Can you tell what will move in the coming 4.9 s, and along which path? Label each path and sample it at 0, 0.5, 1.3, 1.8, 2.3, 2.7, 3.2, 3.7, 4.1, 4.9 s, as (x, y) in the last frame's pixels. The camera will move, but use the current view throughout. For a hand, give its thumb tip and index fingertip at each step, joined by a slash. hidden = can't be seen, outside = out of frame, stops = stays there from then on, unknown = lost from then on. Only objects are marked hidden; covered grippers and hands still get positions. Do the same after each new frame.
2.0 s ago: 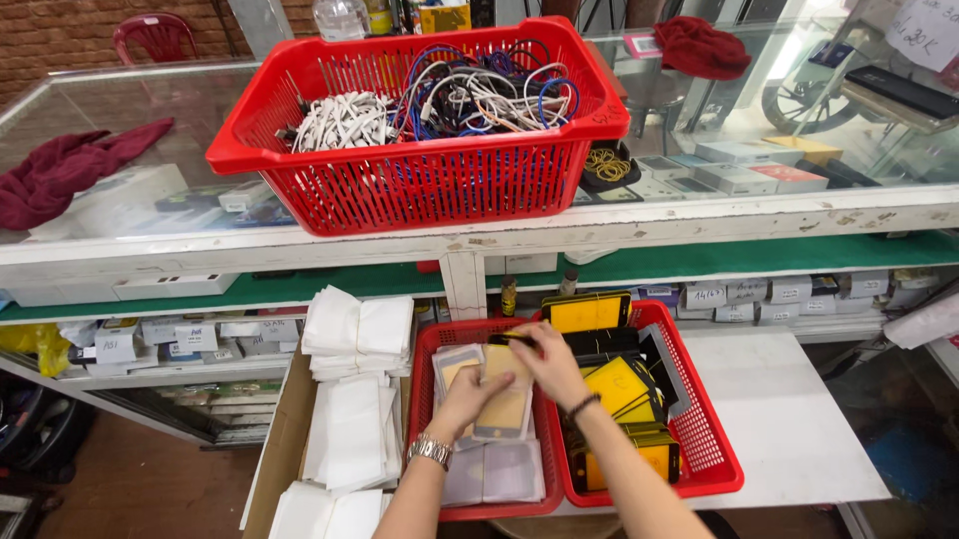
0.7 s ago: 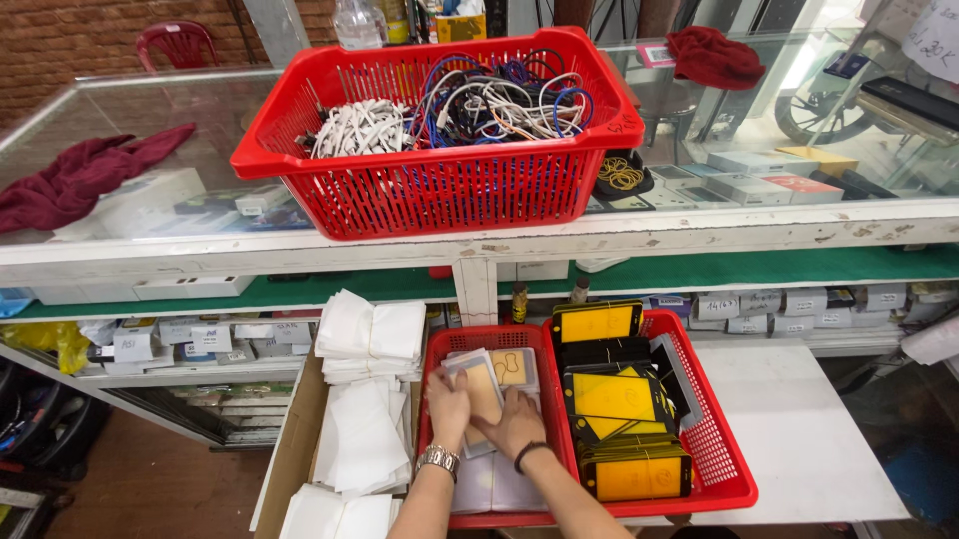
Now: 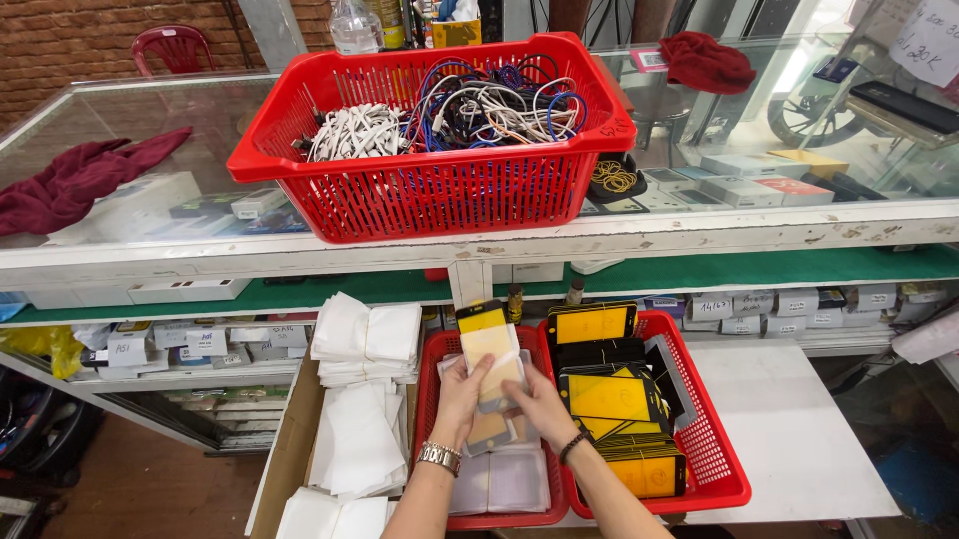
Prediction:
yellow and black phone glass panel: (489, 349) (615, 362) (608, 365) (608, 365) (608, 365) (608, 365) hidden hidden hidden hidden
white translucent sleeve: (494, 370) (468, 406) (363, 441) (363, 441) (363, 441) hidden hidden hidden hidden hidden
yellow and black phone glass panel: hidden hidden (485, 382) (491, 374) (618, 383) stops
white translucent sleeve: hidden hidden (487, 382) (494, 390) (494, 414) (383, 417) (358, 437) (358, 437) (358, 437) hidden
yellow and black phone glass panel: hidden hidden hidden hidden (460, 374) (476, 396) (496, 362) (498, 365) (610, 367) (604, 366)
white translucent sleeve: hidden hidden hidden hidden (460, 374) (476, 395) (495, 362) (500, 385) (467, 417) (359, 433)
left hand: (490, 356)/(495, 355) (463, 378)/(459, 378) (457, 377)/(438, 362) (504, 373)/(507, 369) (502, 390)/(501, 388) (379, 380)/(369, 412) (457, 383)/(450, 382) (505, 372)/(507, 370) (470, 393)/(469, 394) (460, 377)/(456, 380)
right hand: (504, 384)/(501, 371) (658, 360)/(652, 349) (510, 385)/(525, 375) (520, 361)/(530, 338) (654, 368)/(669, 353) (489, 404)/(512, 380) (515, 376)/(522, 367) (513, 359)/(520, 339) (643, 344)/(662, 335) (496, 396)/(501, 384)

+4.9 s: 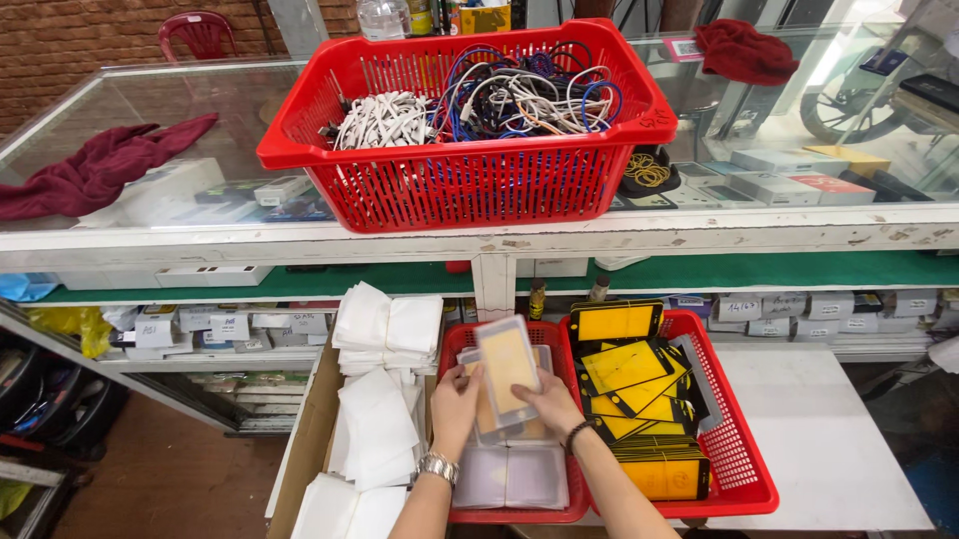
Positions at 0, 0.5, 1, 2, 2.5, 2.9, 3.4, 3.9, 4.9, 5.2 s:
yellow and black phone glass panel: (509, 370) (522, 378) (632, 376) (633, 357) hidden hidden hidden hidden hidden hidden
white translucent sleeve: (509, 370) (520, 396) (481, 395) (376, 423) (376, 423) hidden hidden hidden hidden hidden
yellow and black phone glass panel: hidden (478, 371) (486, 372) (503, 373) (574, 378) (625, 368) (627, 357) (627, 357) hidden hidden
white translucent sleeve: hidden (478, 371) (486, 372) (503, 373) (534, 431) (395, 413) (379, 424) (379, 424) hidden hidden
yellow and black phone glass panel: hidden hidden hidden hidden (494, 382) (494, 382) (496, 377) (506, 389) (625, 356) (625, 356)
white translucent sleeve: hidden hidden hidden hidden (494, 382) (494, 382) (496, 377) (506, 401) (371, 424) (378, 423)
left hand: (478, 370)/(472, 372) (530, 385)/(532, 385) (480, 375)/(478, 376) (493, 342)/(497, 342) (556, 409)/(555, 412) (405, 381)/(395, 392) (457, 379)/(445, 370) (517, 379)/(520, 375) (423, 388)/(409, 377) (481, 362)/(487, 365)
right hand: (512, 390)/(517, 378) (537, 355)/(542, 341) (660, 356)/(690, 345) (520, 382)/(516, 377) (606, 338)/(600, 335) (622, 349)/(635, 338) (506, 392)/(513, 383) (531, 368)/(536, 345) (489, 411)/(512, 379) (503, 406)/(506, 382)

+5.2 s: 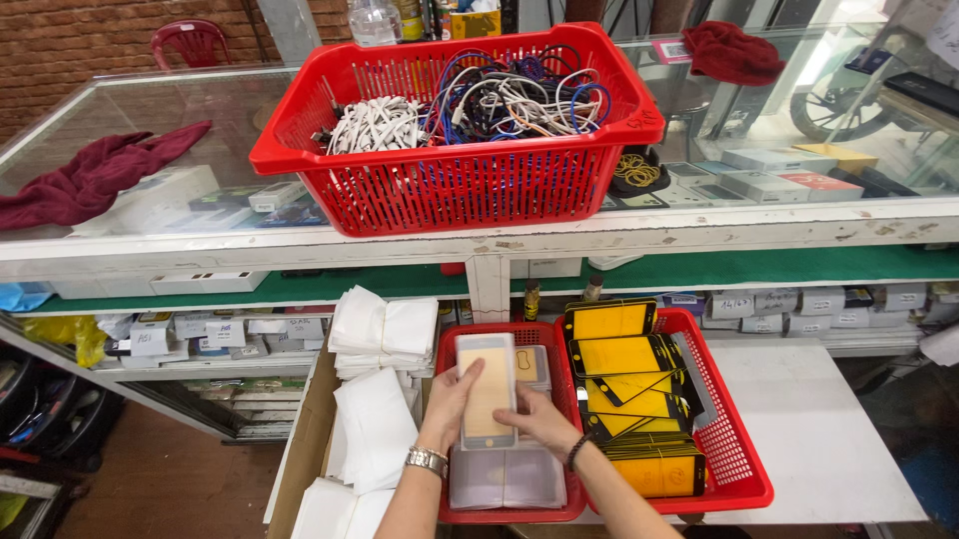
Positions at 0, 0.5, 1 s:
yellow and black phone glass panel: (487, 391) (505, 403) (614, 348)
white translucent sleeve: (487, 391) (501, 408) (384, 416)
left hand: (478, 363)/(484, 367) (515, 385)/(516, 391) (387, 382)/(381, 393)
right hand: (500, 408)/(503, 383) (529, 376)/(528, 365) (652, 329)/(660, 327)

